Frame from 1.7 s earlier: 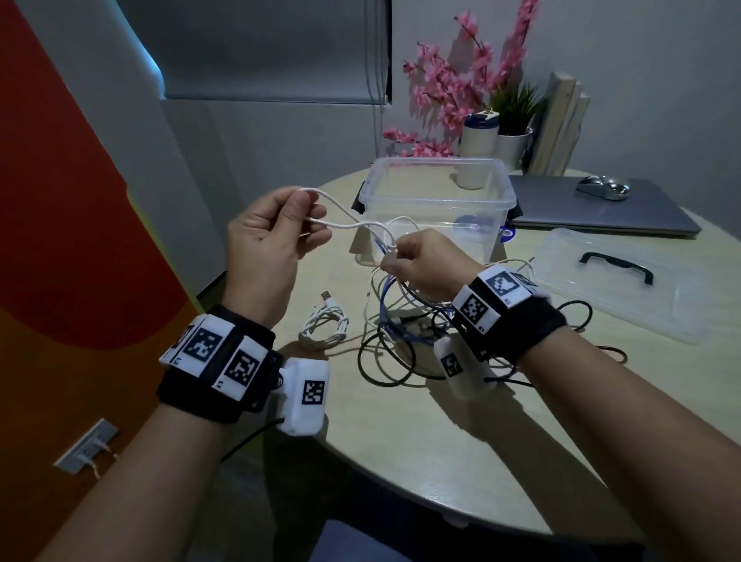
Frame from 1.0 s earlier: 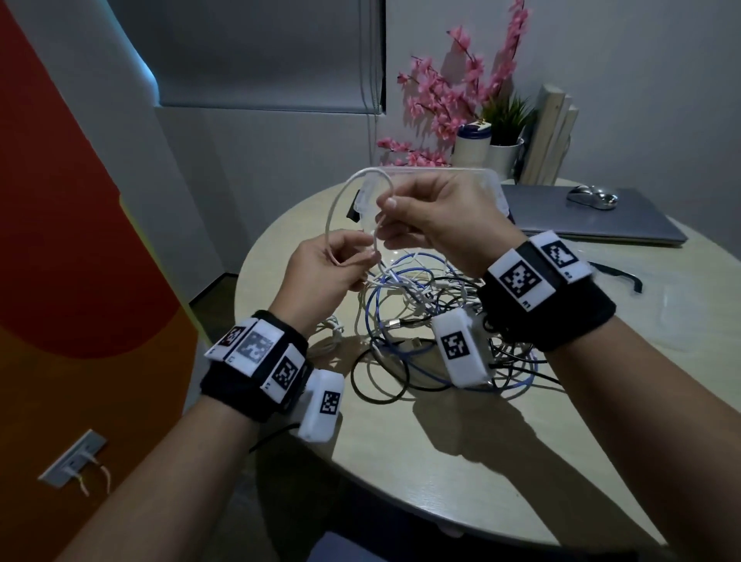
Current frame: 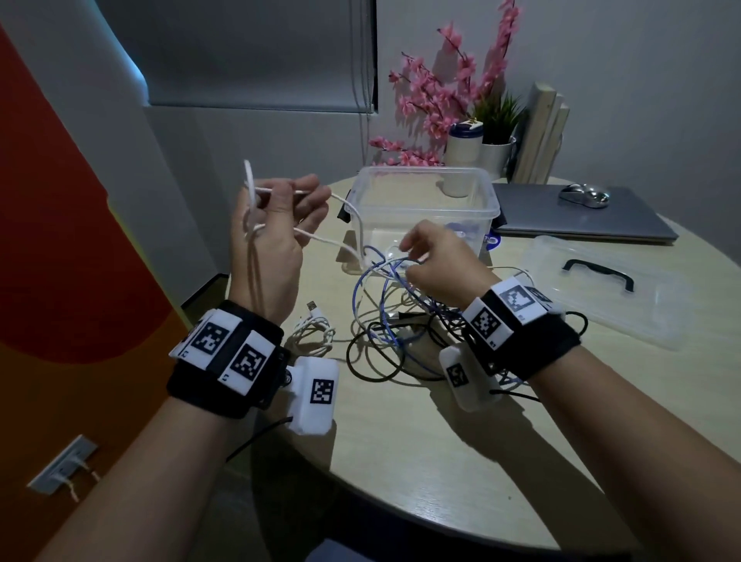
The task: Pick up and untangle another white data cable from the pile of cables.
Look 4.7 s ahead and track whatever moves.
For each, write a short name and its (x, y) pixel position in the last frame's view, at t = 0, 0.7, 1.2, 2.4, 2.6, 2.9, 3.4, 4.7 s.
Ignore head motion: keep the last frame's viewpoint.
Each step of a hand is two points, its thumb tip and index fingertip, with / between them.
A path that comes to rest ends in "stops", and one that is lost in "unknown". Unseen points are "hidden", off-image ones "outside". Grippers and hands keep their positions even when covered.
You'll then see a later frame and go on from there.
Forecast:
white data cable: (307, 214) (392, 170) (381, 234) (393, 206) (394, 193) (393, 241) (399, 240) (394, 215)
tangle of blue, black and white cables: (417, 320) (428, 316) (428, 316) (444, 303) (442, 309) (440, 318) (435, 317) (437, 323)
left hand: (280, 183)/(294, 187) (374, 273)/(356, 239) (368, 234)/(362, 209) (362, 258)/(369, 267) (375, 234)/(359, 188) (384, 233)/(393, 243) (366, 240)/(383, 241) (352, 203)/(374, 204)
right hand: (408, 268)/(400, 249) (433, 192)/(421, 195) (394, 237)/(390, 236) (450, 182)/(443, 182) (422, 213)/(417, 212) (412, 255)/(414, 249) (428, 253)/(426, 266) (410, 266)/(392, 263)

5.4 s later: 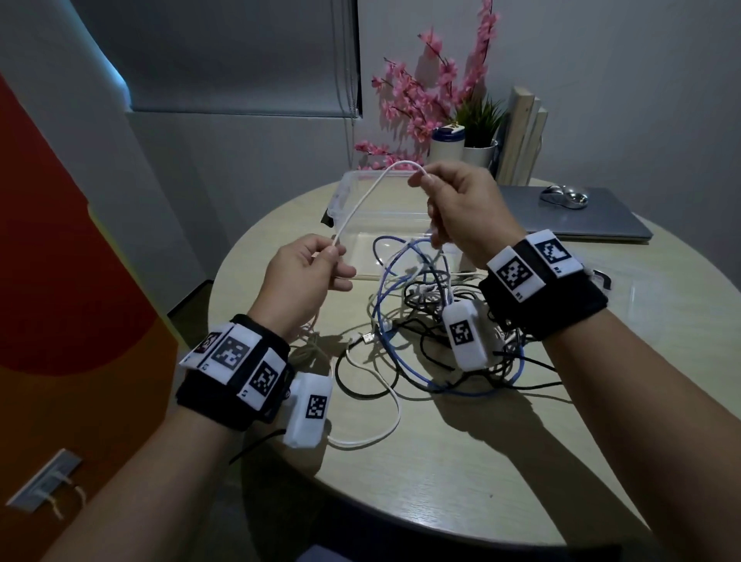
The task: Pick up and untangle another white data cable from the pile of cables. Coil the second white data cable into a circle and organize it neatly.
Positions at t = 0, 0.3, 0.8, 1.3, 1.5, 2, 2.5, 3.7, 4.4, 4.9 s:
white data cable: (362, 199) (363, 204) (363, 204) (360, 205) (353, 194) (364, 217) (403, 248) (420, 261) (386, 221) (437, 255)
left hand: (331, 245)/(346, 253) (388, 285)/(377, 276) (404, 289)/(393, 287) (375, 268)/(376, 272) (384, 240)/(363, 206) (303, 216)/(326, 233) (375, 264)/(373, 277) (395, 288)/(385, 306) (355, 237)/(370, 237) (412, 301)/(414, 313)
right hand: (424, 177)/(409, 184) (417, 183)/(399, 192) (412, 186)/(393, 191) (416, 189)/(398, 195) (412, 186)/(399, 201) (404, 217)/(410, 255) (421, 200)/(404, 188) (412, 190)/(399, 206) (405, 184)/(405, 228) (435, 171)/(420, 195)

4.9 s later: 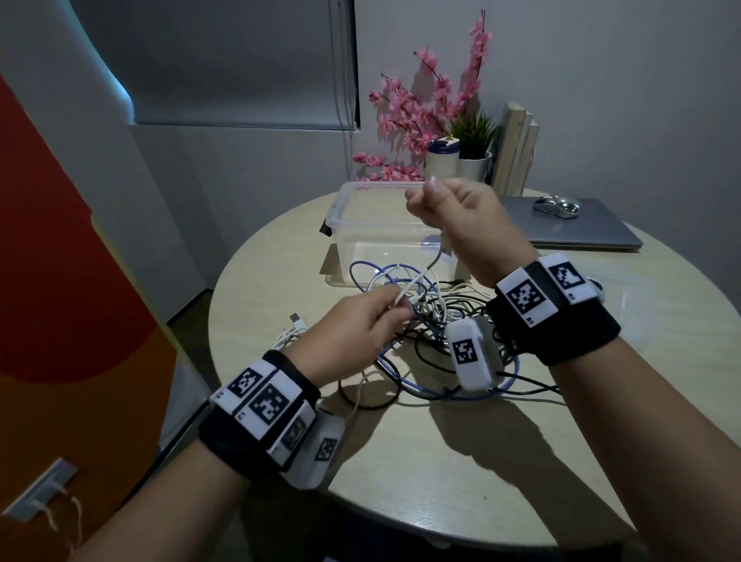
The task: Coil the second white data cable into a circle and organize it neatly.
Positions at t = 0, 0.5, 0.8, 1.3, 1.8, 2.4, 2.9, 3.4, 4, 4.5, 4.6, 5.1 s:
white data cable: (431, 262) (377, 241) (405, 215) (417, 249) (387, 246) (406, 232) (388, 257) (388, 256) (392, 249) (410, 230) (411, 233) (401, 240)
left hand: (407, 307)/(409, 318) (357, 225)/(366, 243) (386, 271)/(399, 282) (396, 284)/(398, 301) (364, 226)/(373, 244) (354, 260)/(361, 269) (324, 227)/(329, 233) (340, 233)/(327, 223) (389, 267)/(393, 265) (358, 325)/(346, 325) (339, 302)/(330, 306) (328, 256)/(329, 270)
right hand: (428, 183)/(414, 205) (381, 230)/(389, 265) (423, 185)/(416, 216) (418, 200)/(407, 219) (392, 213)/(394, 248) (423, 188)/(417, 217) (394, 223)/(396, 249) (393, 222)/(393, 249) (402, 219)/(397, 243) (430, 192)/(425, 213) (431, 195)/(425, 214) (414, 209)/(402, 224)

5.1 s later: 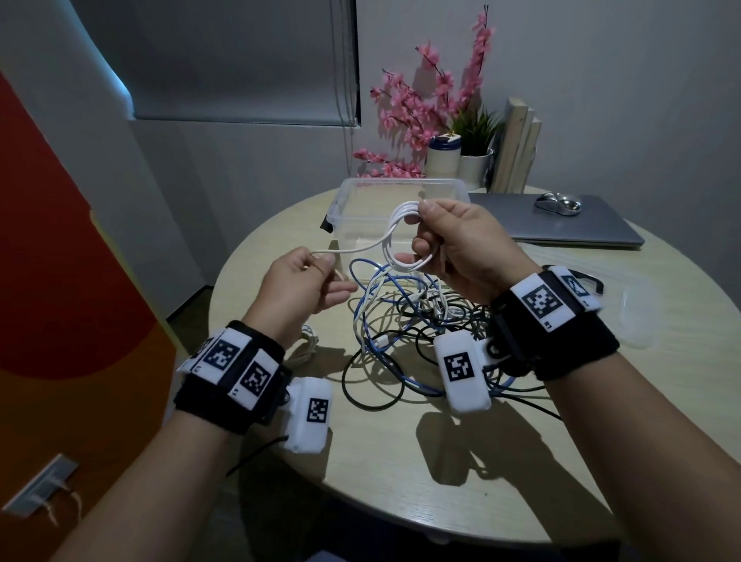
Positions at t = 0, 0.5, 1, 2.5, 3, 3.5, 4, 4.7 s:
white data cable: (403, 236) (385, 253) (387, 251) (378, 255) (380, 247) (380, 256) (373, 258) (346, 273)
left hand: (329, 253)/(330, 267) (328, 233)/(337, 246) (374, 260)/(395, 257) (371, 279)/(363, 255) (368, 260)/(372, 249) (345, 233)/(372, 246) (355, 240)/(363, 248) (331, 236)/(339, 267)
right hand: (417, 205)/(404, 220) (396, 222)/(386, 239) (393, 220)/(382, 235) (391, 228)/(379, 242) (392, 225)/(381, 239) (390, 233)/(380, 244) (376, 255)/(371, 247) (375, 261)/(371, 262)

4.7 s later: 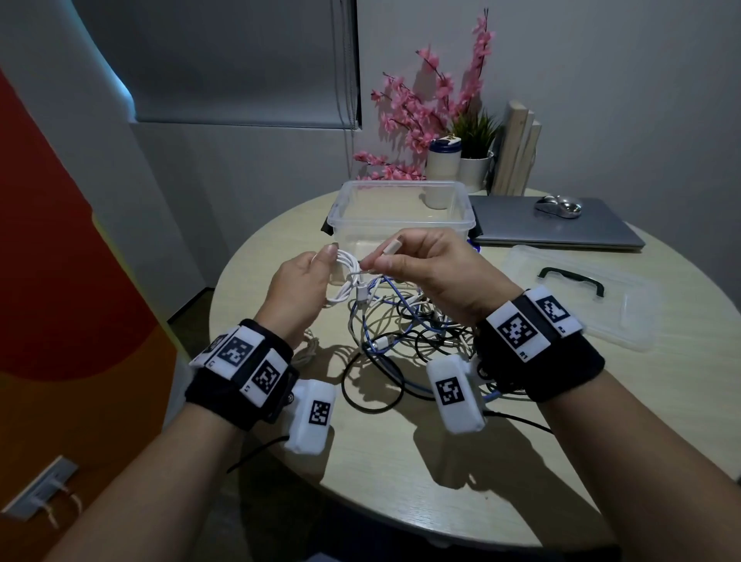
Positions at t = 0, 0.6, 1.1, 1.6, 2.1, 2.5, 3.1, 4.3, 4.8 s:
white data cable: (346, 276) (392, 281) (386, 267) (391, 276) (378, 291) (371, 291) (390, 286) (378, 288) (386, 288)
left hand: (331, 239)/(340, 270) (382, 272)/(390, 275) (386, 274)/(390, 266) (373, 254)/(391, 271) (360, 264)/(375, 269) (321, 260)/(327, 254) (380, 298)/(380, 295) (378, 275)/(370, 297) (368, 273)/(388, 274)
right hand: (375, 264)/(371, 265) (418, 225)/(429, 217) (401, 250)/(411, 233) (391, 254)/(380, 259) (380, 273)/(377, 276) (384, 277)/(382, 282) (392, 265)/(387, 269) (377, 274)/(370, 278) (386, 268)/(377, 267)

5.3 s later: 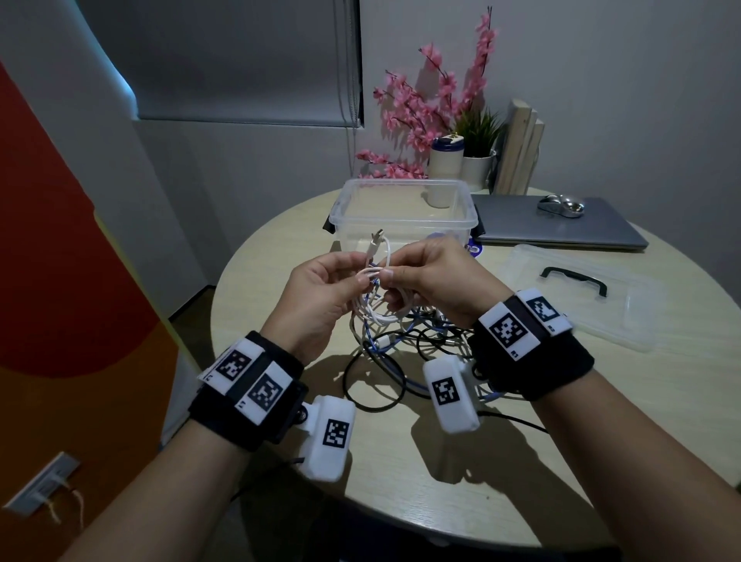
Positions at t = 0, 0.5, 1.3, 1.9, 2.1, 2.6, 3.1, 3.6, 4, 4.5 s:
white data cable: (382, 287) (365, 297) (383, 296) (385, 295) (381, 297) (377, 302) (379, 298) (379, 292) (386, 299) (371, 320)
left hand: (370, 280)/(371, 262) (339, 256)/(343, 256) (364, 275)/(365, 280) (365, 270)/(365, 276) (362, 265)/(364, 272) (360, 269)/(367, 276) (362, 265)/(366, 272) (362, 262)/(364, 266) (358, 266)/(366, 256) (350, 257)/(352, 252)
right hand: (379, 275)/(375, 279) (375, 287)/(373, 295) (392, 269)/(387, 271) (402, 257)/(400, 263) (397, 262)/(393, 269) (385, 271)/(378, 279) (385, 264)/(386, 252) (381, 267)/(373, 250) (389, 278)/(393, 276) (375, 302)/(371, 301)

